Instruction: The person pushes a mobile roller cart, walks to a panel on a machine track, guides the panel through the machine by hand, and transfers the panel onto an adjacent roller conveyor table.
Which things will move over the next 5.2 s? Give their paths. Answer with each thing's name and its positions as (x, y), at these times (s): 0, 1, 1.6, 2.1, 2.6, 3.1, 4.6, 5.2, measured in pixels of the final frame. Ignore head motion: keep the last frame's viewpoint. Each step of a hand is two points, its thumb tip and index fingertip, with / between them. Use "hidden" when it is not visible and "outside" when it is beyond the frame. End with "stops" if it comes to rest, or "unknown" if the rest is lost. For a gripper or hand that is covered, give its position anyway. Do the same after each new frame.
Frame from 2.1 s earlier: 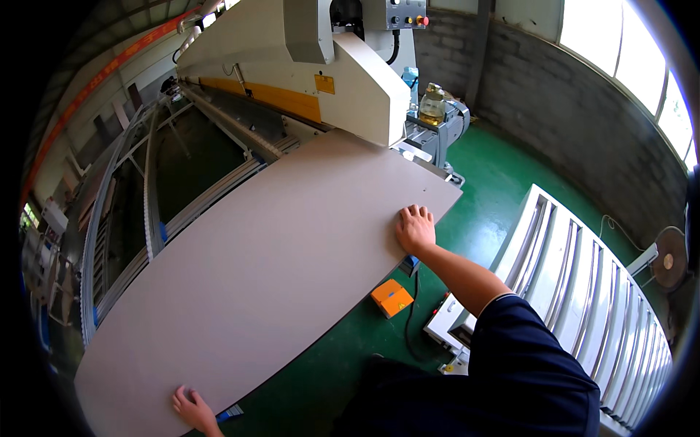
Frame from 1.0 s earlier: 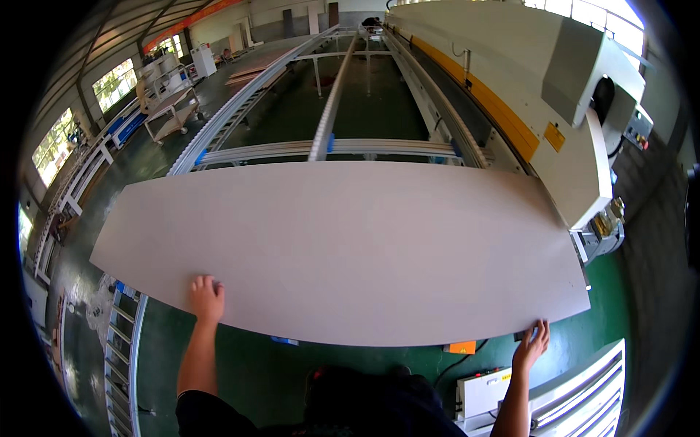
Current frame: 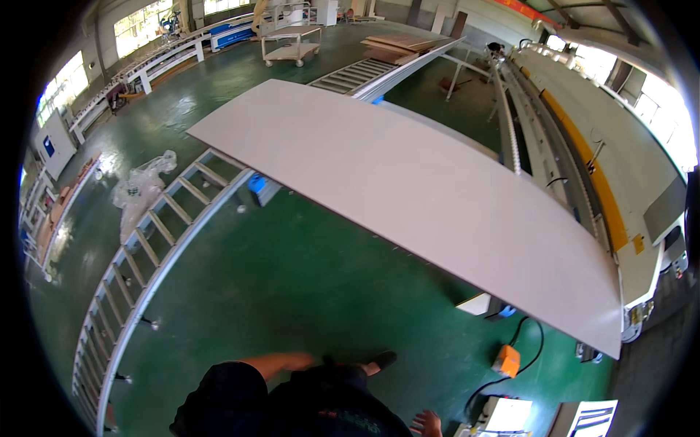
long pale grey laminated panel: (421, 191) (421, 191) (421, 191) (421, 191) (281, 115) (202, 145) (115, 302) (112, 406)
left hand: (315, 366)/(311, 364) (163, 227)/(165, 232) (171, 112)/(173, 117) (236, 88)/(241, 96) (204, 111)/(209, 119) (149, 167)/(149, 179) (146, 188)/(156, 195) unknown
right hand: (427, 410)/(417, 409) (235, 245)/(238, 246) (196, 150)/(201, 152) (218, 124)/(227, 128) (180, 139)/(191, 143) (137, 195)/(147, 200) (90, 344)/(94, 341) (117, 430)/(124, 432)

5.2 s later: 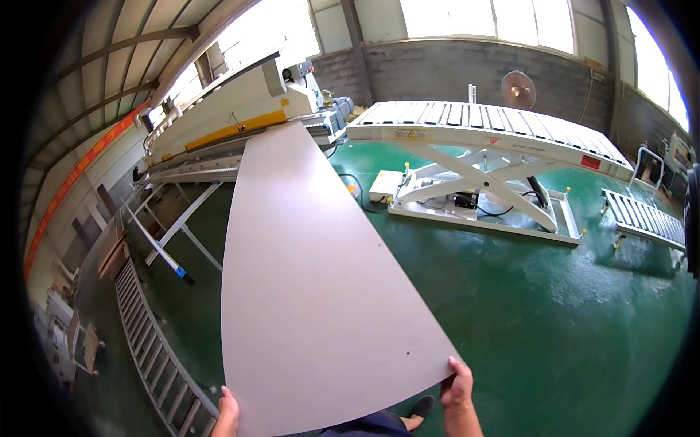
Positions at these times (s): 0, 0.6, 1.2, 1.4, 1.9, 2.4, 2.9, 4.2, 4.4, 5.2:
long pale grey laminated panel: (297, 229) (404, 191) (488, 163) (496, 148) (512, 133) (520, 122) (522, 118) (495, 137) stops
right hand: (453, 361)/(446, 353) (558, 253)/(553, 251) (583, 201)/(580, 201) (581, 179)/(578, 179) (575, 149)/(572, 150) (568, 134)/(564, 135) (578, 155)/(575, 161) (573, 147)/(572, 154) (571, 143)/(570, 150) (569, 141)/(570, 150)

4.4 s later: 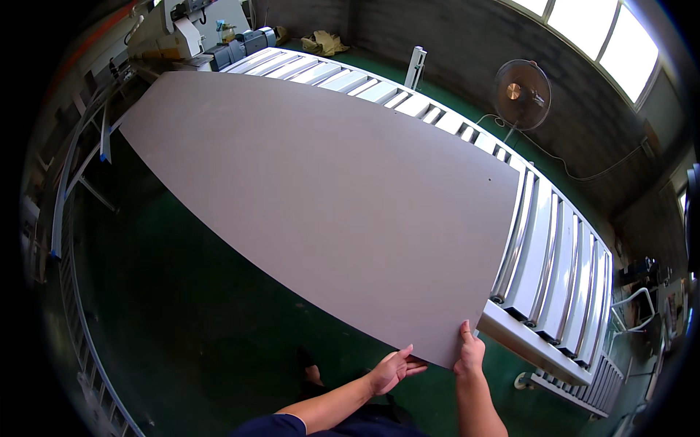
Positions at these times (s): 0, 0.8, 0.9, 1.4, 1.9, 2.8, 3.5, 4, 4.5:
long pale grey laminated panel: (312, 177) (333, 168) (327, 170) (255, 167) (245, 139) (244, 131) (210, 123) (207, 112) (181, 110)
left hand: (410, 347)/(427, 350) (429, 328)/(443, 332) (431, 329)/(446, 335) (239, 243)/(259, 235) (260, 234)/(270, 239) (273, 214)/(284, 224) (181, 176)/(193, 175) (155, 150)/(164, 149) (160, 155)/(167, 158)
right hand: (467, 322)/(455, 327) (478, 304)/(467, 314) (481, 304)/(469, 313) (478, 312)/(478, 320) (481, 296)/(486, 310) (421, 219)/(439, 212) (398, 172)/(420, 166) (419, 169)/(440, 168) (188, 123)/(193, 114)

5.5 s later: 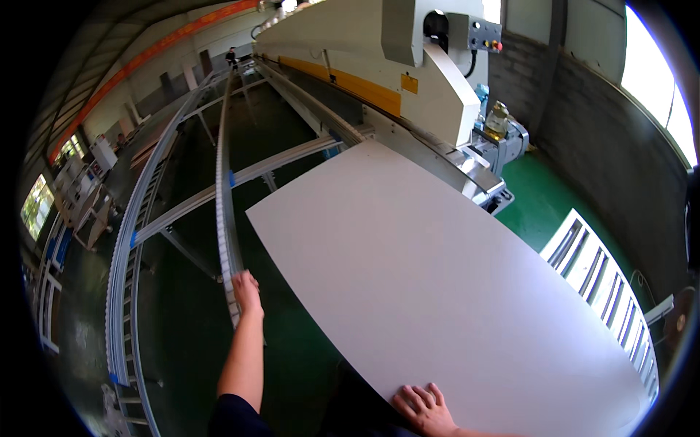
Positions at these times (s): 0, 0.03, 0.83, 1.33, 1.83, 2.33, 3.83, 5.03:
long pale grey laminated panel: (481, 322) (476, 317) (538, 336) (550, 341) (574, 348) (591, 348) (599, 315) (611, 307)
left hand: (248, 272)/(250, 276) (243, 251)/(244, 256) (306, 168)/(294, 182) (313, 170)/(299, 183) (325, 176)/(309, 189) (385, 205)/(370, 220) (478, 212)/(474, 228) (523, 230)/(507, 235)
right hand: (407, 418)/(395, 399) (405, 416)/(394, 396) (471, 410)/(470, 400) (497, 408)/(507, 389) (527, 425)/(535, 407) (559, 430)/(555, 425) (564, 386)/(562, 394) (577, 372)/(574, 386)

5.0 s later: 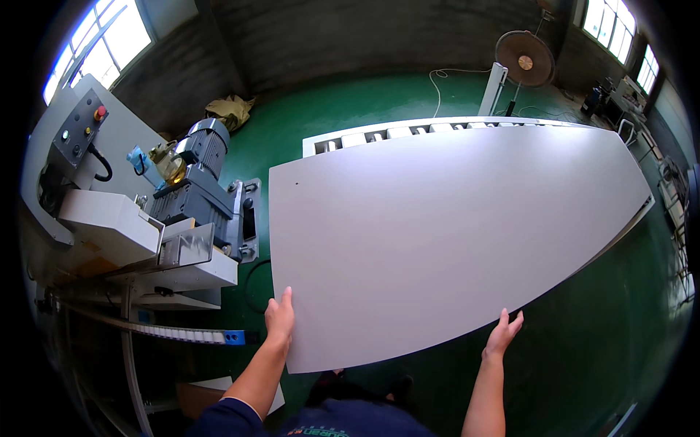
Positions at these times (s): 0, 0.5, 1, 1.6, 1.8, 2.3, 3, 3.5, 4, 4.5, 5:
long pale grey laminated panel: (476, 219) (475, 192) (531, 170) (549, 154) (559, 160) (581, 155) (558, 165) (559, 177) (609, 173) (617, 178) (634, 187)
left hand: (286, 290)/(284, 303) (296, 238)/(294, 248) (295, 224)/(306, 233) (394, 210)/(365, 210) (512, 194)/(493, 180) (609, 202)/(603, 188) (611, 199)/(608, 191) (620, 191)/(617, 189) (636, 206)/(638, 212) (638, 209)/(637, 221) (646, 218)/(642, 228)
right hand: (507, 311)/(520, 309) (486, 291)/(507, 292) (496, 379)/(500, 380) (500, 416)/(498, 416) (535, 380)/(534, 379) (574, 373)/(573, 373) (652, 245)/(651, 244) (657, 197)/(656, 197) (651, 187)/(650, 186) (651, 190)/(650, 191) (657, 198)/(658, 199)

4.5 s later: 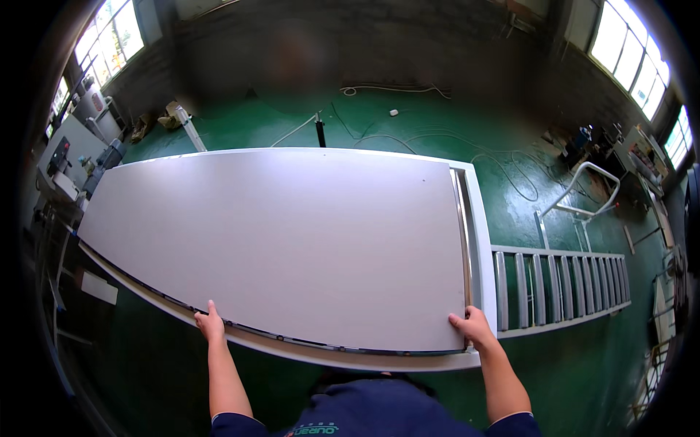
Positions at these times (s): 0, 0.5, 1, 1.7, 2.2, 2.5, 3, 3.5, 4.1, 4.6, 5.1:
long pale grey laminated panel: (241, 235) (196, 262) (187, 260) (255, 235) (249, 225) (250, 225) (184, 246) (172, 252) (217, 187) stops
left hand: (210, 301)/(199, 313) (211, 328)/(216, 338) (217, 330)/(224, 348) (214, 312)/(225, 328) (214, 312)/(226, 333) (212, 313)/(223, 331) (230, 326)/(240, 345) (236, 333)/(248, 350) outside outside (184, 415)/(192, 419)
right hand: (451, 318)/(458, 318) (472, 351)/(481, 355) (518, 334)/(519, 334) (482, 319)/(482, 327) (475, 337)/(487, 325) (475, 330)/(482, 321) (491, 345)/(502, 339) (486, 333)/(501, 326) (338, 314)/(349, 291) (169, 344)/(160, 331) (224, 355)/(230, 354)

